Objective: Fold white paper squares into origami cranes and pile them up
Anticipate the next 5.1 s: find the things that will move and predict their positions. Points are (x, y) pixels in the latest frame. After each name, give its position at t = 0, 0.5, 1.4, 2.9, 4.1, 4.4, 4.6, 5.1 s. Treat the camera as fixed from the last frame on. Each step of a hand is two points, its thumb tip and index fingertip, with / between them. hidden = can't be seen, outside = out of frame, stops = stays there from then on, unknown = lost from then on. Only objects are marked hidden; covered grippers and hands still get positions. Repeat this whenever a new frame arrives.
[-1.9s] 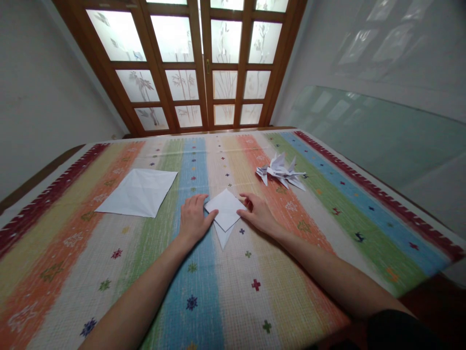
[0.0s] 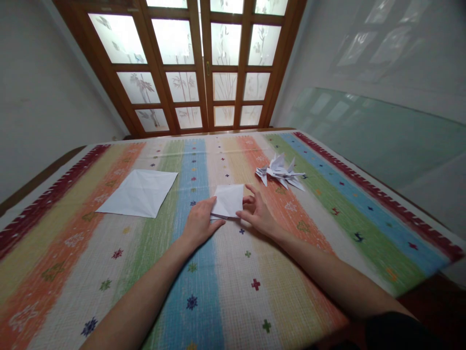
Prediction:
partly folded white origami paper: (228, 202) (228, 204) (231, 214) (233, 212) (228, 210) stops
left hand: (221, 220)/(217, 199) (222, 219)/(222, 199) (225, 242)/(226, 201) (230, 229)/(227, 217) (218, 221)/(220, 217) (227, 223)/(220, 218) (229, 226)/(220, 219) (214, 218)/(215, 218)
right hand: (237, 214)/(240, 189) (244, 205)/(237, 203) (243, 206)/(238, 190) (247, 206)/(243, 200) (242, 215)/(240, 218) (246, 221)/(239, 218) (242, 219)/(238, 222) (239, 219)/(234, 222)

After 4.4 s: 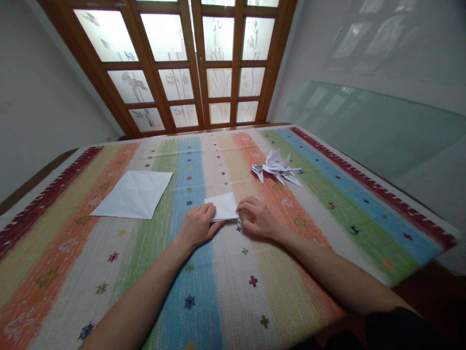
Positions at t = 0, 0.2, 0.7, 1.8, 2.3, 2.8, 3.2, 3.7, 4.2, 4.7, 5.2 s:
partly folded white origami paper: (224, 208) (223, 209) (223, 209) (223, 209) (221, 207) (222, 204) (224, 200) (228, 208) (227, 205) (227, 208) (230, 215)
left hand: (224, 221)/(217, 217) (226, 225)/(217, 217) (211, 216)/(212, 216) (219, 238)/(215, 192) (219, 219)/(213, 195) (220, 211)/(212, 198) (223, 221)/(228, 214) (222, 211)/(223, 214) (221, 209)/(216, 181) (218, 202)/(222, 198) (224, 207)/(224, 188)
right hand: (243, 218)/(236, 216) (239, 217)/(235, 220) (235, 217)/(230, 220) (224, 223)/(212, 213) (227, 222)/(214, 207) (231, 228)/(220, 218) (225, 224)/(221, 221) (240, 225)/(231, 220) (239, 229)/(231, 228) (243, 225)/(232, 223) (243, 205)/(226, 210)

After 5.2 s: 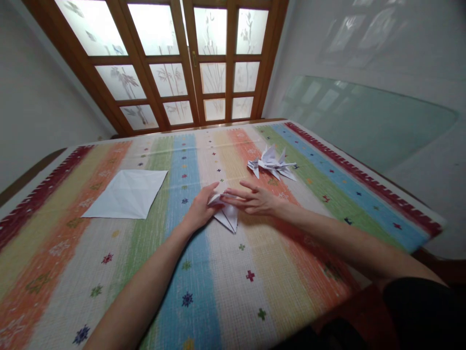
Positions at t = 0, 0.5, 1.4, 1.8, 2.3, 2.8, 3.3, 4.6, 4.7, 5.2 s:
partly folded white origami paper: (226, 212) (220, 204) (219, 202) (222, 199) (220, 196) (219, 199) (218, 202) (217, 202) (217, 201) (213, 209)
left hand: (220, 204)/(219, 186) (213, 211)/(215, 215) (217, 209)/(214, 215) (217, 213)/(217, 211) (217, 214)/(218, 211) (217, 214)/(222, 208) (207, 210)/(216, 200) (208, 212)/(217, 202) (206, 212)/(215, 197) (203, 198)/(201, 192)
right hand: (239, 202)/(222, 207) (229, 213)/(227, 212) (222, 203)/(223, 206) (235, 201)/(234, 181) (226, 201)/(218, 185) (222, 195)/(218, 185) (223, 205)/(221, 205) (226, 206)/(223, 207) (224, 205)/(220, 205) (224, 218)/(214, 201)

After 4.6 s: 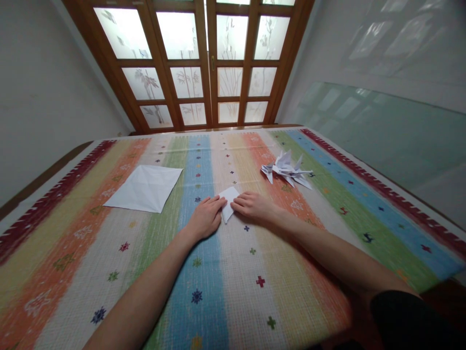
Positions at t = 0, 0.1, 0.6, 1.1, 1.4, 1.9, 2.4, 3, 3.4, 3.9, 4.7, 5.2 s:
partly folded white origami paper: (229, 203) (229, 202) (225, 209) (228, 213) (222, 214) (230, 204) (231, 208) (230, 211) (233, 215) stops
left hand: (219, 213)/(229, 204) (218, 212)/(227, 198) (215, 198)/(214, 192) (217, 196)/(220, 195) (220, 196)/(214, 213) (228, 207)/(222, 190) (236, 225)/(228, 198) (221, 213)/(220, 211) (228, 222)/(224, 217) (225, 216)/(220, 221) (224, 211)/(219, 207) (222, 220)/(233, 215)
right hand: (237, 208)/(234, 209) (236, 207)/(231, 207) (236, 220)/(226, 202) (225, 214)/(223, 197) (229, 204)/(223, 208) (239, 192)/(238, 199) (243, 194)/(248, 206) (240, 215)/(242, 220) (239, 213)/(234, 213) (238, 214)/(239, 217) (238, 208)/(243, 211) (243, 220)/(238, 219)

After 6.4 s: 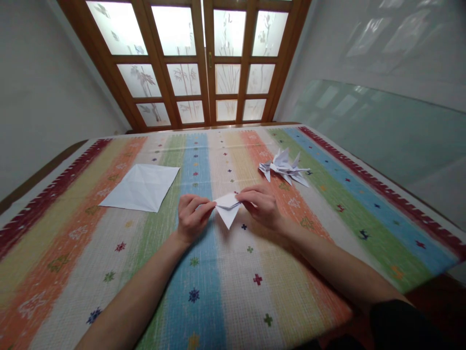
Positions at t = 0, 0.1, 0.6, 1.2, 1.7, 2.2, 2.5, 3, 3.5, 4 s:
left hand: (211, 205)/(215, 206) (212, 208)/(217, 210) (223, 211)/(217, 213) (217, 204)/(216, 202) (219, 208)/(216, 206) (217, 209)/(218, 208) (216, 210)/(217, 213) (217, 211)/(217, 212) (216, 215)/(216, 219) (233, 228)/(234, 214)
right hand: (242, 200)/(237, 204) (241, 204)/(237, 211) (238, 206)/(237, 199) (242, 207)/(237, 203) (236, 206)/(235, 200) (240, 206)/(239, 209) (240, 207)/(236, 210) (238, 214)/(235, 216) unknown

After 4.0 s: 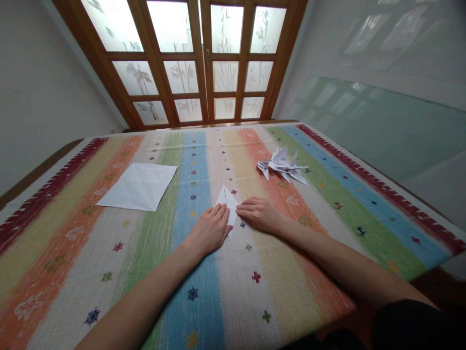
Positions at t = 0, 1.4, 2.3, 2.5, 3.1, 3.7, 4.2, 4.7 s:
left hand: (232, 226)/(232, 212) (225, 219)/(225, 212) (228, 211)/(226, 213) (226, 207)/(223, 212) (228, 213)/(229, 215) (226, 205)/(221, 211) (223, 204)/(219, 208) (229, 213)/(228, 214)
right hand: (240, 214)/(234, 216) (234, 214)/(235, 215) (240, 209)/(241, 211) (241, 206)/(243, 209) (242, 208)/(241, 210) (242, 204)/(244, 208) (247, 202)/(252, 206) (245, 200)/(240, 192)

